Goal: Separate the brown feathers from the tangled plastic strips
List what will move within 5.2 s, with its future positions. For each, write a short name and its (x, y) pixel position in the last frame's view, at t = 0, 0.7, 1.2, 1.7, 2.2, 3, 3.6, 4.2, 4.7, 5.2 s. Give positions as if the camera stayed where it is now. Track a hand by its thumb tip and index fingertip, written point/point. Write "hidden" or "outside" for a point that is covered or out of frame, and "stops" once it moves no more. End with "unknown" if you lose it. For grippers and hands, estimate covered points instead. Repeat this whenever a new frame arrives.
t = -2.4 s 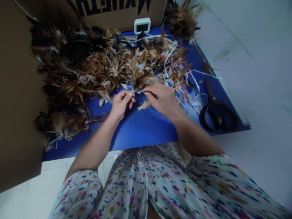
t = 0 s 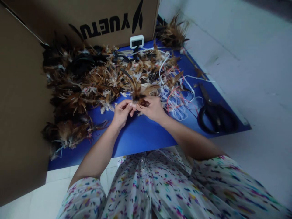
bunch of brown feathers: (136, 91) (134, 92) (124, 86) (124, 86) (127, 86) (126, 87) (134, 90) (136, 90) (137, 90) (137, 92)
fluffy brown feather: hidden hidden hidden hidden (156, 104) (153, 85) (144, 94) (141, 96) hidden hidden
left hand: (134, 103)/(133, 106) (136, 106)/(135, 107) (126, 94)/(124, 99) (127, 94)/(125, 100) (129, 95)/(127, 101) (129, 96)/(127, 101) (136, 100)/(133, 104) (137, 100)/(135, 103) (138, 104)/(137, 105) (138, 103)/(136, 106)

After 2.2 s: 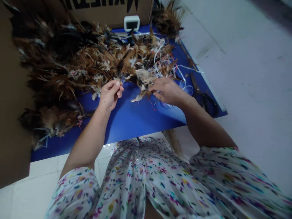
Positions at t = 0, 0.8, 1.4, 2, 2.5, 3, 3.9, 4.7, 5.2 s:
bunch of brown feathers: (121, 68) (121, 69) (129, 73) (130, 73) (132, 74) (132, 75) (133, 75) (130, 74) (112, 65)
fluffy brown feather: (150, 91) (149, 69) (139, 79) (135, 81) hidden hidden hidden hidden hidden
left hand: (123, 78)/(121, 85) (123, 79)/(121, 85) (130, 84)/(127, 89) (132, 85)/(130, 88) (133, 88)/(131, 90) (132, 88)/(130, 91) (134, 91)/(130, 95) (131, 88)/(127, 91) (115, 75)/(113, 81)
right hand: (153, 93)/(148, 95) (149, 65)/(152, 66) (139, 80)/(140, 77) (133, 86)/(134, 85) (132, 87)/(137, 90) (136, 84)/(139, 85) (134, 88)/(136, 90) (132, 88)/(133, 85) (139, 84)/(139, 83)

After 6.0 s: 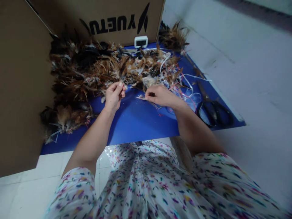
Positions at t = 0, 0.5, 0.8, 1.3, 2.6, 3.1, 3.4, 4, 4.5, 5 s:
bunch of brown feathers: (121, 71) (126, 73) (128, 74) (132, 75) (135, 78) (136, 79) (136, 79) (139, 80) (142, 81) (141, 79)
brown feather with pale base: (144, 98) (146, 90) (149, 84) (154, 79) (145, 87) (145, 87) (144, 87) (143, 86) (144, 86) hidden
left hand: (124, 80)/(123, 85) (128, 82)/(126, 87) (130, 84)/(128, 89) (131, 85)/(129, 91) (134, 87)/(131, 93) (135, 87)/(133, 94) (135, 88)/(133, 94) (137, 89)/(134, 95) stops
right hand: (146, 98)/(147, 100) (145, 91)/(145, 88) (149, 82)/(148, 84) (152, 76)/(155, 78) (144, 87)/(143, 90) (143, 89)/(143, 91) (142, 89)/(142, 91) (139, 91)/(138, 92) (139, 90)/(138, 92) (140, 88)/(139, 90)

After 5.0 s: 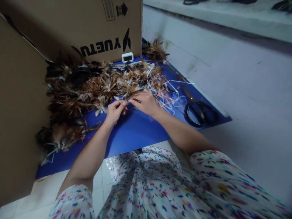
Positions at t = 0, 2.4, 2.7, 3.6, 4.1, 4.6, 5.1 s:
bunch of brown feathers: (129, 91) (127, 87) (127, 89) (125, 88) (126, 89) (115, 88) (120, 89)
left hand: (128, 102)/(126, 105) (127, 104)/(127, 105) (127, 105)/(127, 108) (127, 105)/(128, 109) (126, 105)/(126, 107) (121, 101)/(119, 104) (123, 99)/(122, 103)
right hand: (129, 99)/(129, 100) (120, 99)/(132, 102) (122, 103)/(126, 101) (121, 102)/(126, 102) (120, 102)/(127, 103) (145, 99)/(143, 96) (164, 70)/(162, 68)

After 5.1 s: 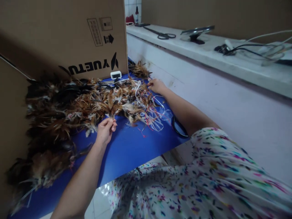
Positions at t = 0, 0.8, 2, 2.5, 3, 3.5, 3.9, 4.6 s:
bunch of brown feathers: (112, 109) (114, 108) hidden (97, 108) (75, 106) (75, 107) (76, 106) (82, 106)
small feather scrap: (148, 85) (148, 81) (51, 153) hidden hidden hidden hidden hidden
right hand: (150, 88)/(147, 86) (153, 83)/(151, 82) (61, 151)/(54, 156) (106, 118)/(104, 117) (103, 128)/(104, 124) (119, 112)/(116, 111) (103, 117)/(103, 115) (116, 103)/(115, 104)

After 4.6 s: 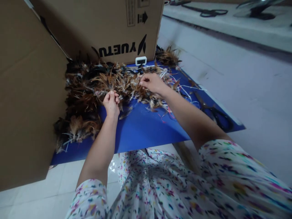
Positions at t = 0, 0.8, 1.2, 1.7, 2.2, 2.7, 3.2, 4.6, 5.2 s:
bunch of brown feathers: (111, 82) (105, 82) (106, 82) (108, 81) (114, 83) (118, 83) (120, 83) (139, 91) (140, 92)
small brown feather: hidden hidden hidden hidden hidden hidden (131, 104) (145, 101) (142, 100)
left hand: (113, 88)/(115, 92) (109, 87)/(111, 91) (109, 86)/(112, 91) (111, 87)/(114, 91) (118, 88)/(119, 93) (122, 89)/(122, 94) (124, 90)/(124, 95) (140, 98)/(138, 103) (141, 99)/(139, 103)
right hand: (141, 84)/(140, 85) (129, 110)/(122, 111) (124, 102)/(123, 104) (132, 105)/(133, 104) (142, 100)/(142, 101) (134, 104)/(133, 104) (132, 107)/(135, 104) (148, 102)/(146, 104) (143, 104)/(143, 101)

